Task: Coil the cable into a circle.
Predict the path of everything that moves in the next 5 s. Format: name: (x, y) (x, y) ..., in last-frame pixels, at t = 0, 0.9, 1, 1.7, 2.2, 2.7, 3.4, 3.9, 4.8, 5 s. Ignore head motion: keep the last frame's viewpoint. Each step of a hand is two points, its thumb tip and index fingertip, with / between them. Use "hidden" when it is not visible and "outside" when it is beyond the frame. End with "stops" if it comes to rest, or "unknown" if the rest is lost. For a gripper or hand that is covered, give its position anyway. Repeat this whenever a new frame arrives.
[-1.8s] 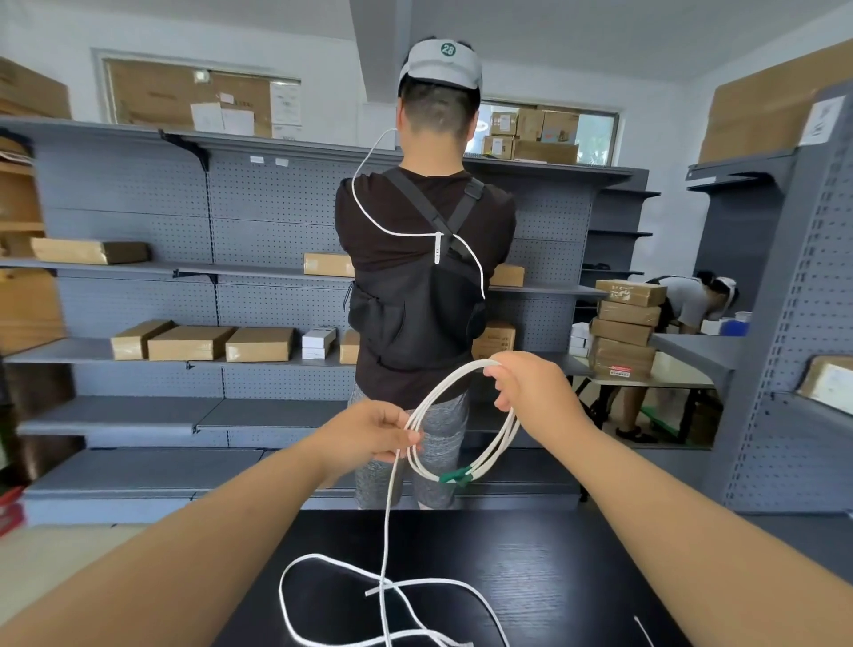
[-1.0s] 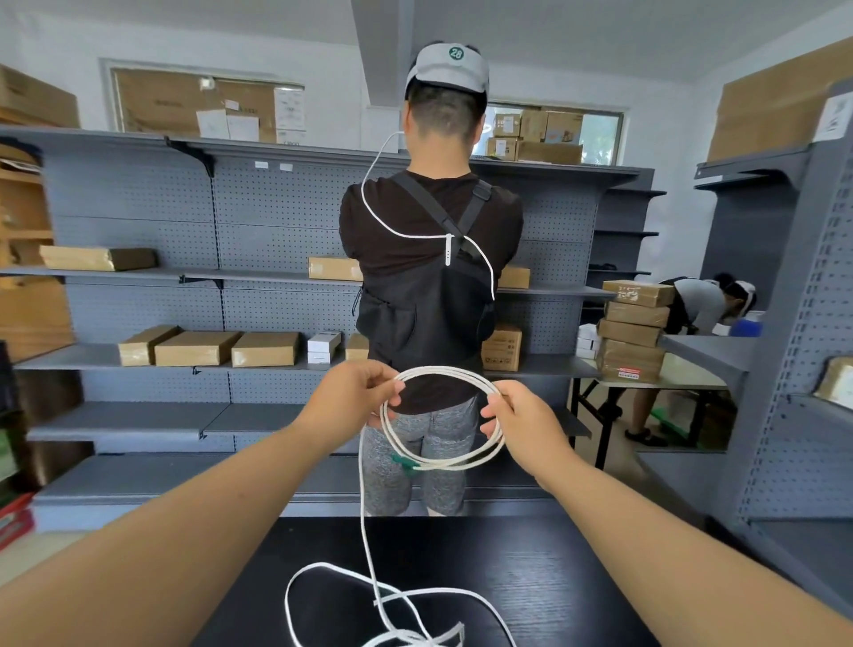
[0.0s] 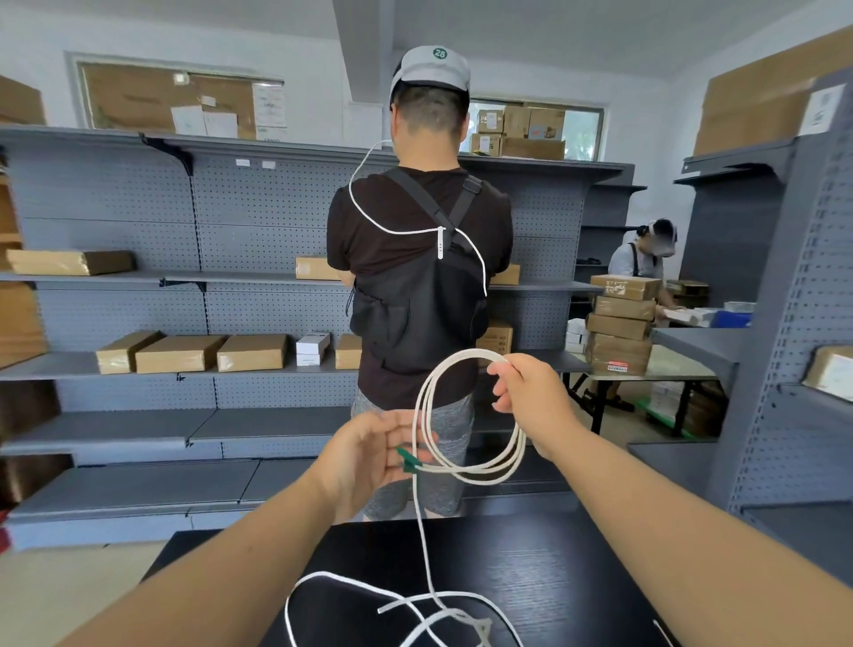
white cable with green tie: (467, 420) (468, 423) (465, 425) (454, 427) (445, 424) (448, 421) (450, 435) (452, 451) (457, 454) (461, 451)
left hand: (403, 429)/(437, 426) (415, 399)/(433, 414) (406, 399)/(429, 411) (397, 415)/(408, 401) (387, 407)/(388, 404) (394, 408)/(397, 411) (411, 397)/(406, 389) (415, 404)/(419, 396) (435, 400)/(435, 395) (435, 395)/(442, 400)
right hand: (504, 364)/(486, 372) (511, 372)/(491, 377) (509, 375)/(487, 380) (501, 382)/(481, 388) (494, 380)/(475, 386) (497, 378)/(478, 381) (482, 376)/(472, 359) (466, 383)/(459, 382) (468, 382)/(466, 393) (475, 374)/(465, 381)

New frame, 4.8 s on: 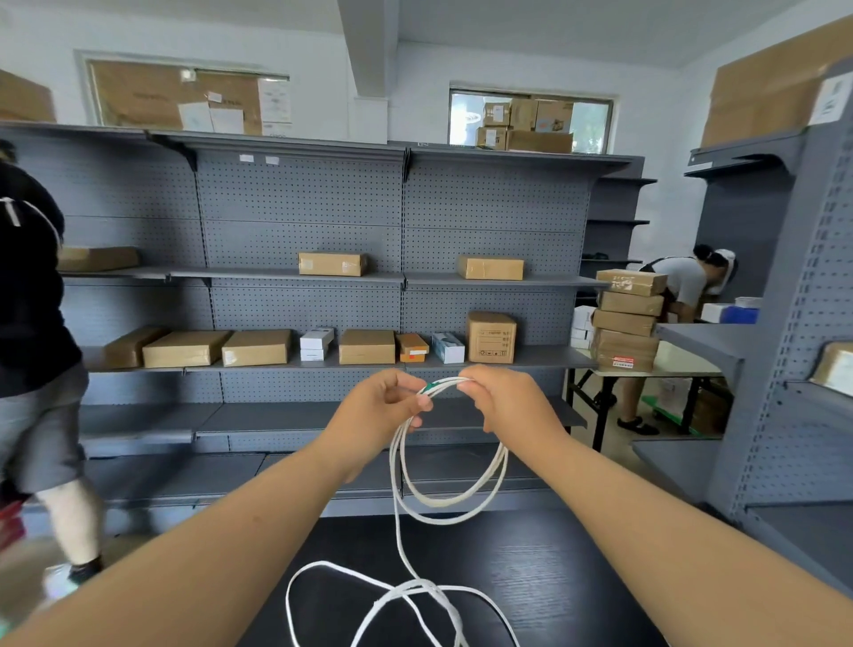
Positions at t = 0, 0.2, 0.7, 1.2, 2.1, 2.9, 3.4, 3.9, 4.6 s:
white cable with green tie: (448, 450) (452, 447) (447, 438) (438, 442) (443, 375) (400, 426) (396, 406) (393, 399) (396, 420)
left hand: (426, 396)/(426, 391) (426, 390)/(433, 396) (417, 383)/(435, 400) (418, 378)/(431, 397) (320, 312)/(337, 317) (292, 397)/(304, 401) (327, 400)/(360, 405) (335, 365)/(354, 376) (379, 352)/(377, 369)
right hand: (460, 378)/(458, 388) (466, 370)/(457, 377) (476, 374)/(467, 360) (445, 382)/(444, 381) (467, 318)/(465, 322) (426, 362)/(420, 368) (443, 349)/(431, 354) (453, 367)/(436, 370) (413, 363)/(414, 343)

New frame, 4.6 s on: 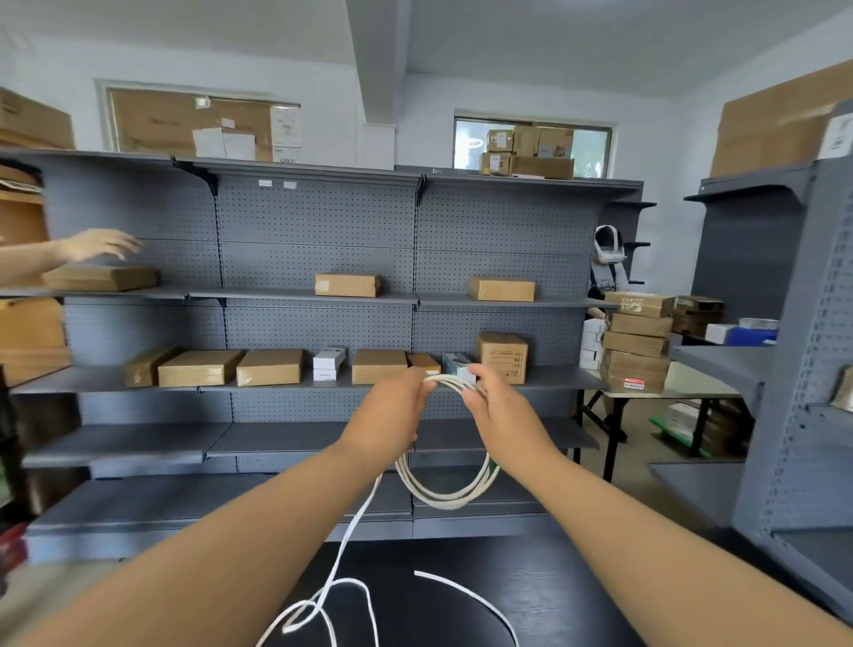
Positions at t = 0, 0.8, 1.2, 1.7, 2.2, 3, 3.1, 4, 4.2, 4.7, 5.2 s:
white cable with green tie: (446, 443) (488, 447) (480, 451) (469, 466) (485, 434) (490, 432) (493, 439) (519, 430) (520, 428) (500, 421) (489, 415)
left hand: (431, 376)/(426, 393) (464, 409)/(472, 421) (463, 397)/(456, 415) (466, 401)/(455, 412) (448, 431)/(450, 441) (451, 388)/(452, 407) (458, 390)/(454, 411) (465, 423)/(479, 441) (474, 454)/(481, 432) (454, 413)/(465, 419) (438, 387)/(462, 395)
right hand: (462, 387)/(460, 368) (518, 380)/(508, 392) (518, 400)/(505, 391) (483, 402)/(490, 414) (519, 377)/(513, 390) (531, 393)/(522, 398) (520, 395)/(513, 391) (558, 381)/(550, 398) (562, 384)/(554, 400) (548, 388)/(534, 399) (532, 391)/(521, 398)

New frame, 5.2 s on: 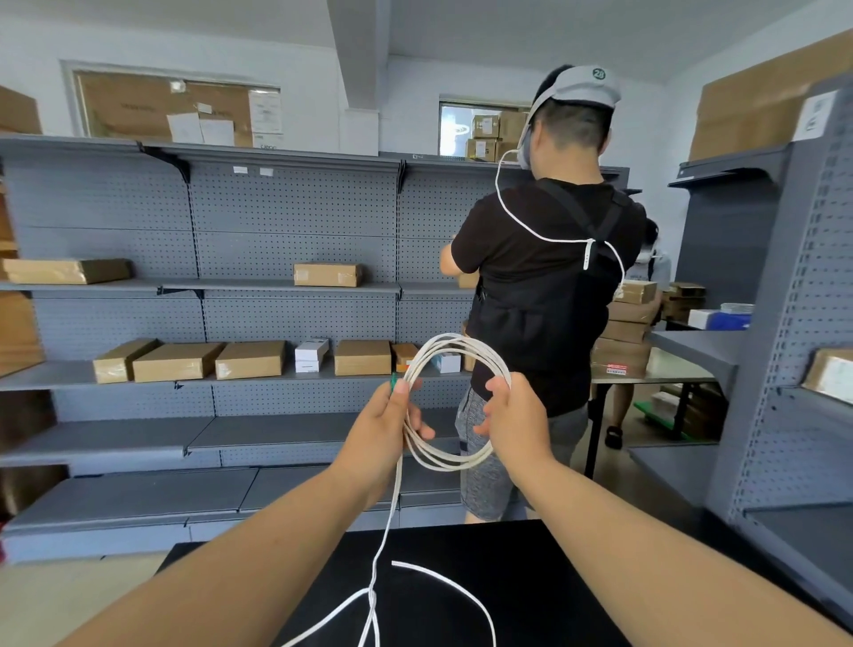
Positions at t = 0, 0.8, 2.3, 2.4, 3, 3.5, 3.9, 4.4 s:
white cable with green tie: (454, 404) (440, 424) (450, 439) (448, 441) (445, 440) (441, 446) (446, 450) (437, 457)
left hand: (401, 377)/(426, 384) (409, 364)/(422, 387) (416, 380)/(418, 390) (417, 383)/(419, 395) (409, 389)/(421, 388) (407, 384)/(418, 367) (415, 392)/(430, 382) (426, 391)/(437, 386)
right hand: (500, 379)/(489, 387) (455, 367)/(454, 366) (475, 367)/(468, 372) (475, 366)/(467, 374) (480, 364)/(469, 377) (460, 386)/(448, 370) (473, 379)/(460, 381) (450, 399)/(444, 365)

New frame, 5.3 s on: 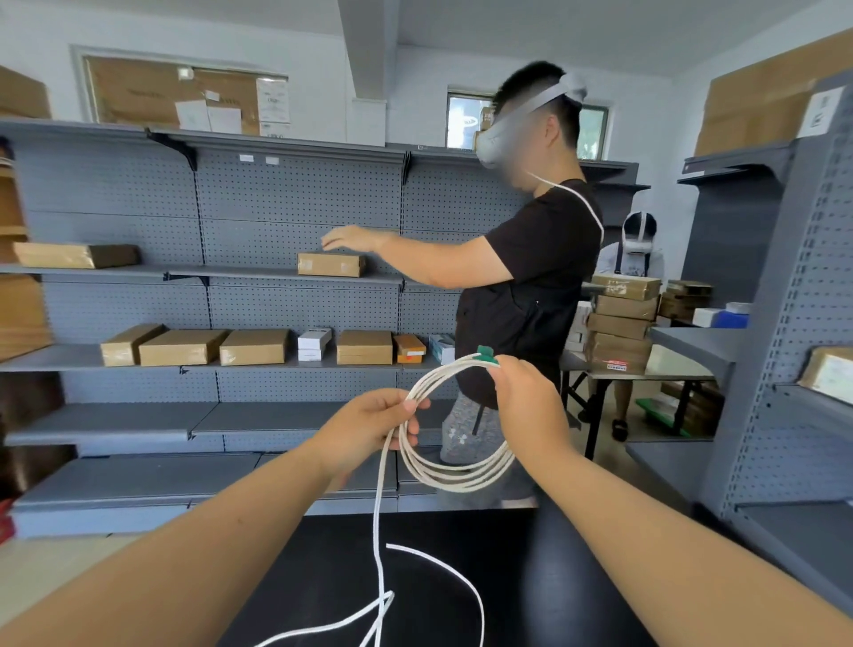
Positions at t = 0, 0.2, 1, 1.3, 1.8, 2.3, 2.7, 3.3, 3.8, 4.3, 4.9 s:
white cable with green tie: (456, 426) (446, 421) (441, 439) (445, 440) (458, 416) (441, 416) (429, 433) (449, 421) (445, 396) (439, 421) (458, 410)
left hand: (413, 399)/(432, 408) (407, 386)/(414, 404) (433, 380)/(425, 397) (425, 387)/(426, 404) (423, 384)/(432, 395) (414, 363)/(416, 391) (424, 368)/(419, 382) (417, 404)/(429, 414) (395, 364)/(409, 371) (414, 366)/(410, 378) (399, 393)/(419, 408)
right hand: (494, 366)/(488, 367) (493, 373)/(487, 385) (448, 388)/(447, 378) (457, 386)/(460, 398) (499, 366)/(490, 378) (479, 384)/(472, 388) (449, 376)/(442, 371) (488, 357)/(479, 368) (496, 369)/(482, 377) (459, 377)/(460, 371) (492, 356)/(487, 370)

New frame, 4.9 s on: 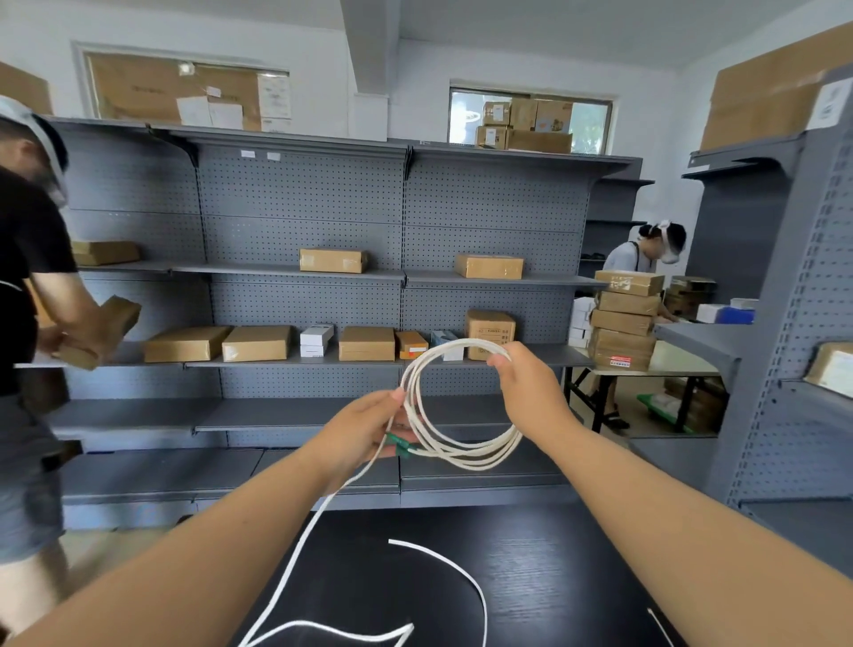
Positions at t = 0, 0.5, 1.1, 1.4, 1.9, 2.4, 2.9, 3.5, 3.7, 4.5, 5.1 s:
white cable with green tie: (460, 406) (476, 387) (466, 383) (462, 381) (459, 381) (439, 390) (436, 419) (437, 440) (442, 434) (439, 444) (427, 441)
left hand: (400, 389)/(421, 404) (387, 382)/(420, 421) (403, 379)/(424, 401) (397, 368)/(420, 385) (417, 368)/(424, 382) (401, 353)/(397, 371) (411, 373)/(407, 388) (424, 393)/(414, 409) (416, 397)/(417, 408) (419, 405)/(413, 417) (407, 382)/(397, 398)
right hand: (495, 351)/(490, 366) (526, 343)/(515, 348) (519, 346)/(508, 355) (517, 354)/(502, 360) (511, 365)/(495, 370) (462, 341)/(468, 327) (461, 356)/(463, 370) (448, 381)/(452, 385) (464, 372)/(464, 380) (451, 385)/(466, 397) (456, 393)/(458, 397)

